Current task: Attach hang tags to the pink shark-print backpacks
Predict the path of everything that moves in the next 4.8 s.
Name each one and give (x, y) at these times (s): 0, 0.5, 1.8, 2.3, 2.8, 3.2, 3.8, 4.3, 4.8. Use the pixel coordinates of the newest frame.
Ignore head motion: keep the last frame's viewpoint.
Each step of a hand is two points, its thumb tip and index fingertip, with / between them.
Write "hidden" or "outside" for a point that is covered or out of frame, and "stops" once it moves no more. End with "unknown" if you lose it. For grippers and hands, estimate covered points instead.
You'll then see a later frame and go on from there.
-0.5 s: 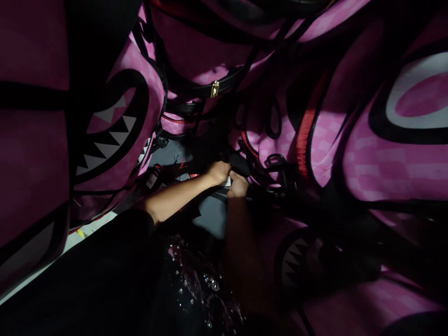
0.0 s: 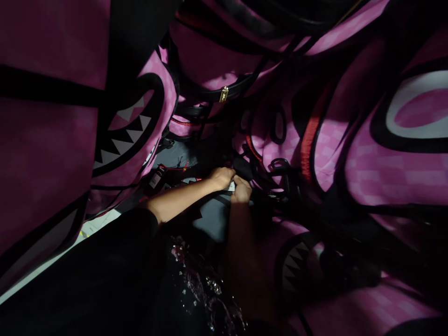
black hang tag with white barcode label: hidden hidden (199, 168) (218, 155) (224, 156) (211, 169) (221, 166) (229, 170) (232, 170)
left hand: (232, 178)/(231, 181) (230, 180)/(233, 181) (200, 155)/(204, 157) (222, 143)/(228, 146) (237, 148)/(235, 150) (223, 163)/(231, 149) (225, 151)/(230, 150) (240, 163)/(242, 166) (236, 161)/(238, 164)
right hand: (233, 171)/(233, 175) (232, 175)/(232, 178) (229, 167)/(243, 151) (242, 170)/(247, 157) (243, 163)/(239, 167) (242, 159)/(243, 166) (240, 161)/(241, 162) (243, 156)/(245, 161) (246, 149)/(243, 158)

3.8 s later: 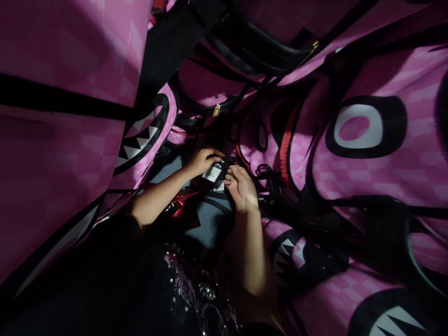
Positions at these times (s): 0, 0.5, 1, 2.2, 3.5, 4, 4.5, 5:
black hang tag with white barcode label: (215, 171) (223, 175) (225, 175) (225, 177) (229, 171) (229, 172) stops
left hand: (218, 158)/(223, 157) (232, 168)/(233, 171) (228, 167)/(230, 169) (228, 170)/(227, 173) (229, 169)/(230, 168) stops
right hand: (232, 166)/(233, 167) (234, 162)/(236, 167) (236, 156)/(234, 164) (233, 163)/(231, 167) (238, 162)/(233, 166) stops

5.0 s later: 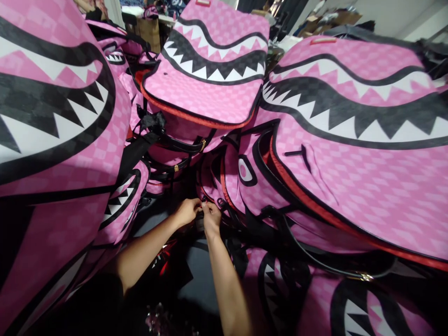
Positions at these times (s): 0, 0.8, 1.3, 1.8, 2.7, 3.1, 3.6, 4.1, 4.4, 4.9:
black hang tag with white barcode label: hidden hidden hidden hidden (164, 247) (179, 228) (190, 214) (203, 217) (193, 225) (204, 232)
left hand: (200, 208)/(201, 209) (199, 209)/(201, 210) (199, 209)/(201, 210) (199, 208)/(201, 208) (163, 237)/(162, 240) (181, 214)/(183, 216) (192, 203)/(196, 206) (208, 207)/(207, 209) (202, 217)/(205, 207) (208, 222)/(212, 224)
right hand: (204, 203)/(203, 205) (203, 203)/(202, 206) (203, 204)/(202, 206) (204, 204)/(203, 207) (182, 236)/(181, 243) (210, 214)/(218, 199) (220, 218)/(224, 208) (226, 222)/(222, 223) (220, 226)/(220, 229) (213, 221)/(218, 221)

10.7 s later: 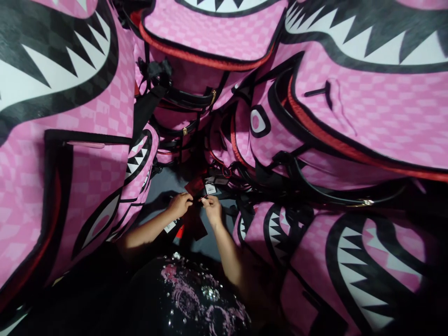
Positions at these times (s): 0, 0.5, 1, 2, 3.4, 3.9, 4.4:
black hang tag with red string: (193, 209) (193, 216) (185, 211) (242, 176) (245, 184) stops
left hand: (191, 200)/(194, 200) (188, 214)/(191, 213) (180, 200)/(182, 200) (250, 157)/(258, 157) (254, 170)/(259, 171) (252, 170)/(253, 171) (251, 172)/(251, 175)
right hand: (204, 195)/(208, 197) (197, 199)/(196, 204) (204, 198)/(209, 196) (273, 169)/(269, 168) (265, 167)/(268, 169) (265, 164)/(264, 169) (262, 167)/(260, 172)

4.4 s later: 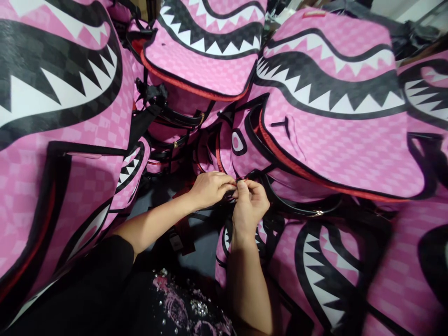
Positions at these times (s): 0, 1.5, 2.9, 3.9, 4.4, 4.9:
black hang tag with red string: (227, 198) (228, 197) (226, 199) (226, 197) (227, 196) (220, 185)
left hand: (233, 185)/(233, 188) (230, 185)/(232, 185) (229, 185)/(233, 187) (227, 184)/(231, 187) (229, 186)/(234, 188) (207, 188)/(208, 183)

